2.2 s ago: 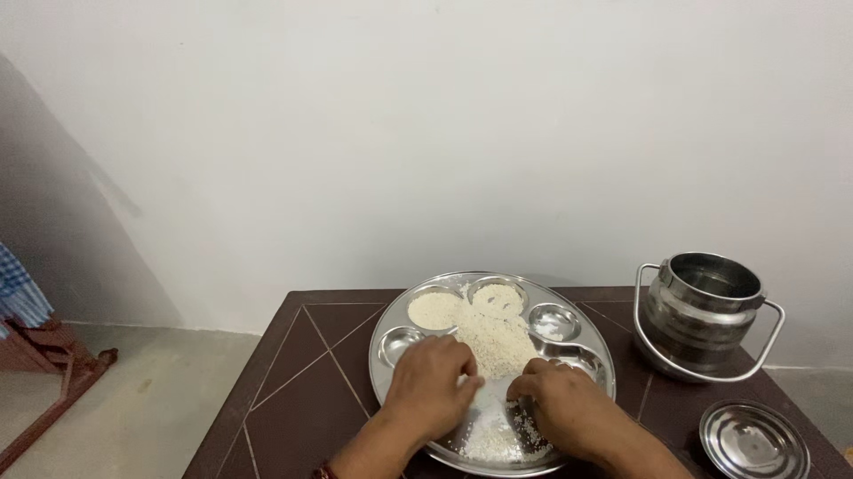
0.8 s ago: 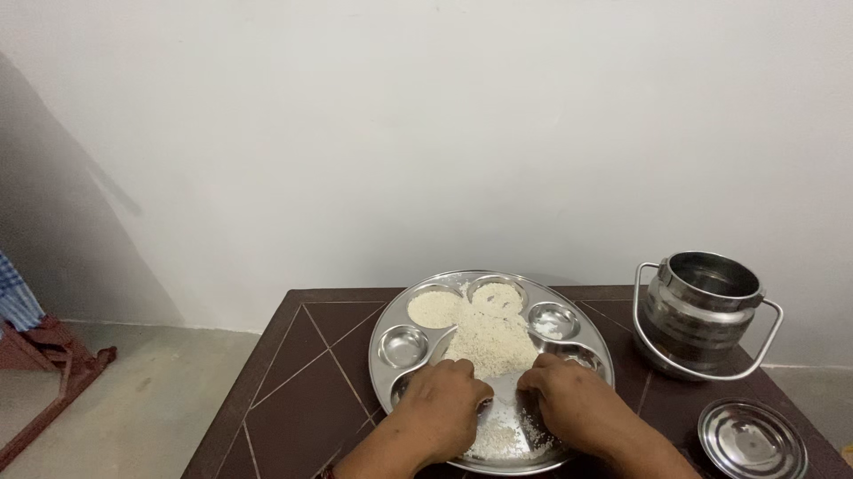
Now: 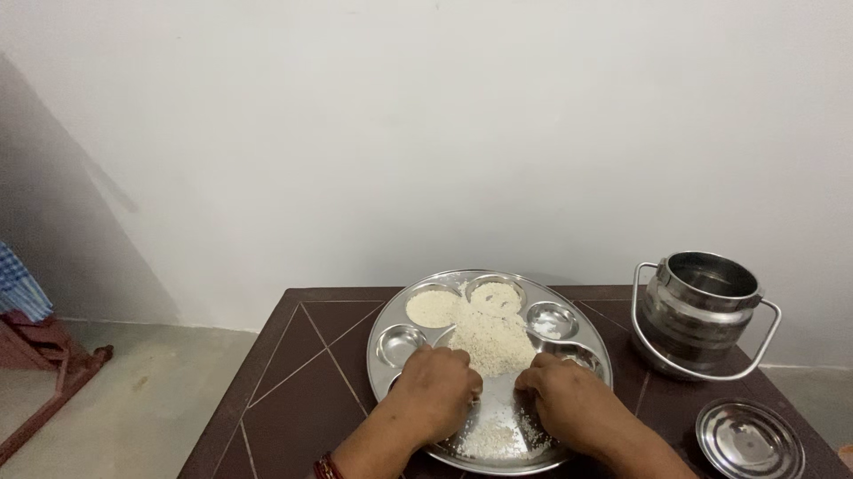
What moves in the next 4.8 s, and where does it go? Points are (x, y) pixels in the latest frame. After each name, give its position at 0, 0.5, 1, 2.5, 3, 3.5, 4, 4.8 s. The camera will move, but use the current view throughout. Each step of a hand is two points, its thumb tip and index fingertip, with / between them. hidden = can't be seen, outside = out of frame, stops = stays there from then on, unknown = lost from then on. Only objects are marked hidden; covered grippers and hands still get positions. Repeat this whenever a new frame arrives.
left hand: (461, 409)/(472, 401) (450, 374)/(437, 372) (423, 358)/(421, 360) (440, 400)/(447, 380) (459, 402)/(467, 385) (490, 423)/(509, 414) (470, 376)/(484, 360) (485, 408)/(505, 404)
right hand: (544, 396)/(517, 387) (535, 398)/(516, 391) (529, 401)/(505, 390) (527, 404)/(510, 386) (553, 389)/(527, 383) (551, 387)/(526, 380) (538, 389)/(510, 374) (532, 393)/(511, 377)

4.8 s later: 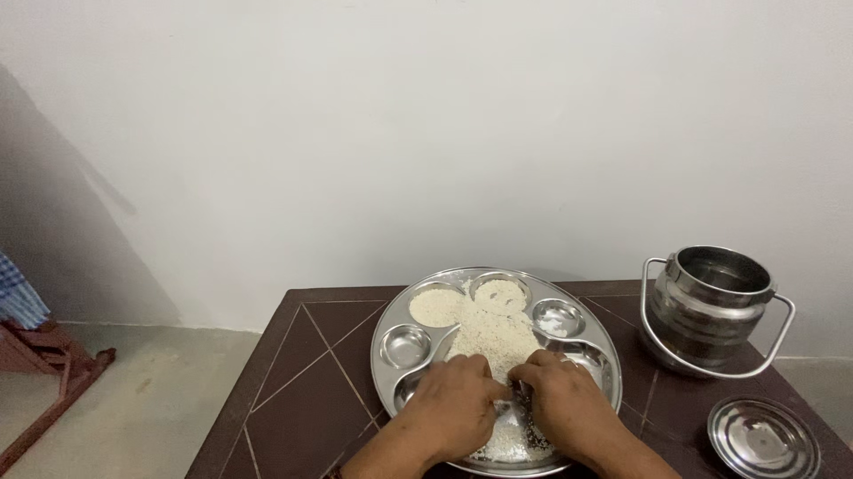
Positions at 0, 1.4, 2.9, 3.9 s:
left hand: (487, 407)/(506, 402) (456, 402)/(470, 397) (443, 382)/(459, 377) (457, 429)/(463, 428)
right hand: (533, 391)/(512, 374) (546, 398)/(508, 385) (553, 399)/(524, 379) (557, 392)/(537, 390)

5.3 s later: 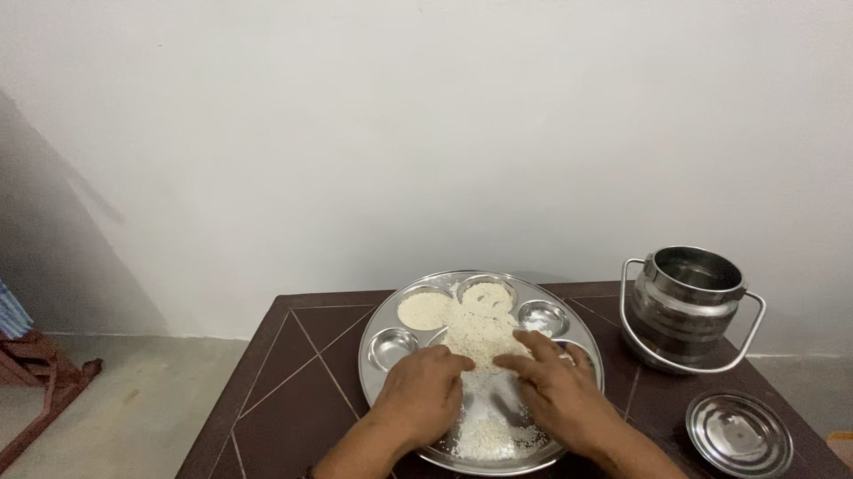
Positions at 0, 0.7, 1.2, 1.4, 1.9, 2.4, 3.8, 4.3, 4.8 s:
left hand: (455, 382)/(467, 371) (474, 405)/(477, 393) (429, 385)/(445, 370) (442, 406)/(449, 393) (429, 391)/(433, 377) (444, 427)/(454, 426) (446, 404)/(458, 394) (449, 400)/(457, 393) (432, 384)/(429, 388)
right hand: (517, 379)/(497, 358) (524, 397)/(498, 372) (523, 386)/(506, 365) (528, 386)/(513, 374) (528, 406)/(501, 399) (538, 389)/(517, 380) (525, 407)/(497, 385) (523, 407)/(497, 390) (530, 408)/(496, 390)

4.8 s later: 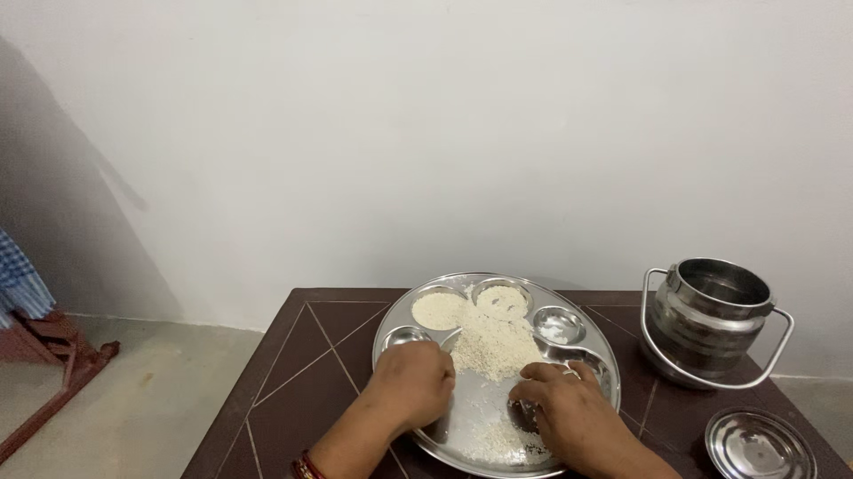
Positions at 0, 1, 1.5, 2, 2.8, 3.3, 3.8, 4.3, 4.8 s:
left hand: (447, 385)/(444, 388) (451, 378)/(432, 335) (427, 359)/(425, 346) (491, 427)/(503, 423) (459, 374)/(480, 346) (465, 395)/(480, 386) (464, 393)/(482, 378) (473, 403)/(489, 387) (464, 395)/(476, 393)
right hand: (546, 414)/(511, 394) (543, 409)/(511, 390) (546, 396)/(530, 388) (552, 400)/(530, 389) (533, 397)/(508, 381) (526, 405)/(516, 385) (521, 411)/(503, 386) (524, 409)/(505, 384) (525, 409)/(510, 396)

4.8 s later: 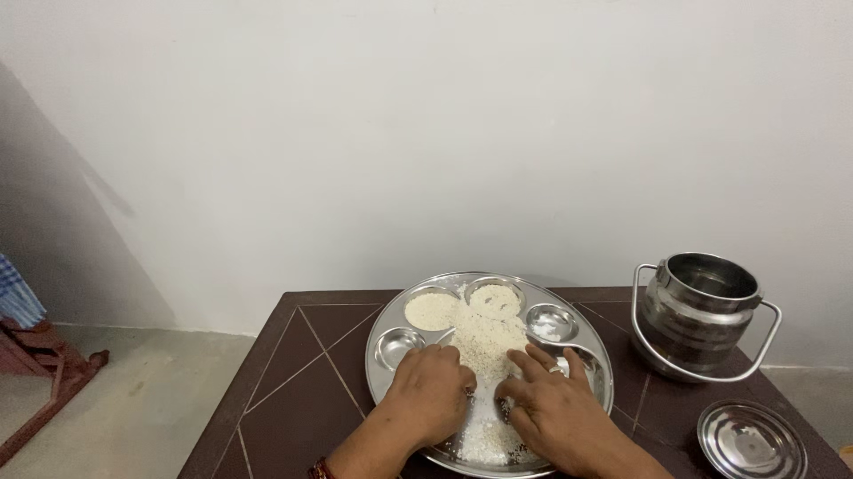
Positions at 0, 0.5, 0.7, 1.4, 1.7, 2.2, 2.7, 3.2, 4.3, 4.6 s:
left hand: (458, 395)/(470, 393) (462, 395)/(469, 383) (461, 400)/(465, 395) (454, 398)/(458, 387) (440, 406)/(448, 387) (455, 400)/(467, 388) (457, 407)/(463, 397) (449, 399)/(467, 394) (434, 381)/(428, 349) (419, 362)/(416, 347)

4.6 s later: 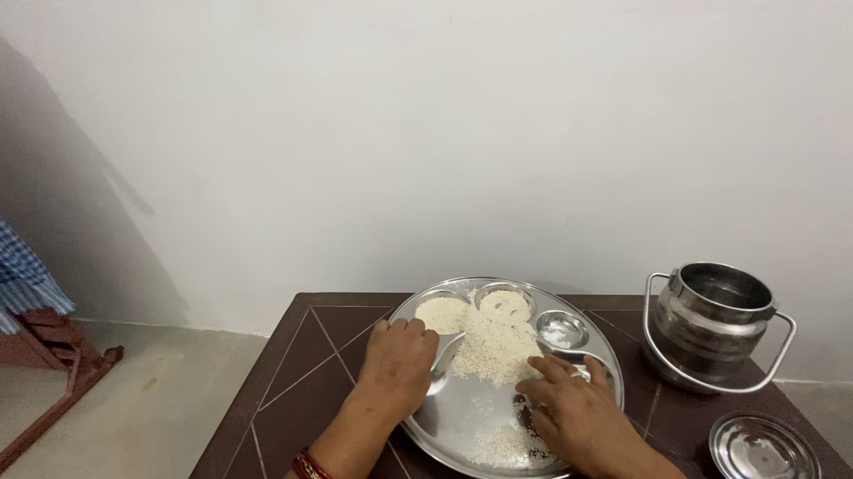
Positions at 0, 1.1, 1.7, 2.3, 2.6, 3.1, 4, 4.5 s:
left hand: (430, 363)/(428, 348) (450, 381)/(472, 340) (457, 410)/(472, 393) (455, 400)/(466, 381) (459, 404)/(477, 382) (461, 407)/(464, 395) (451, 407)/(456, 408) (458, 390)/(457, 382)
right hand: (533, 411)/(517, 384) (538, 411)/(519, 392) (538, 411)/(520, 394) (525, 409)/(516, 406) stops

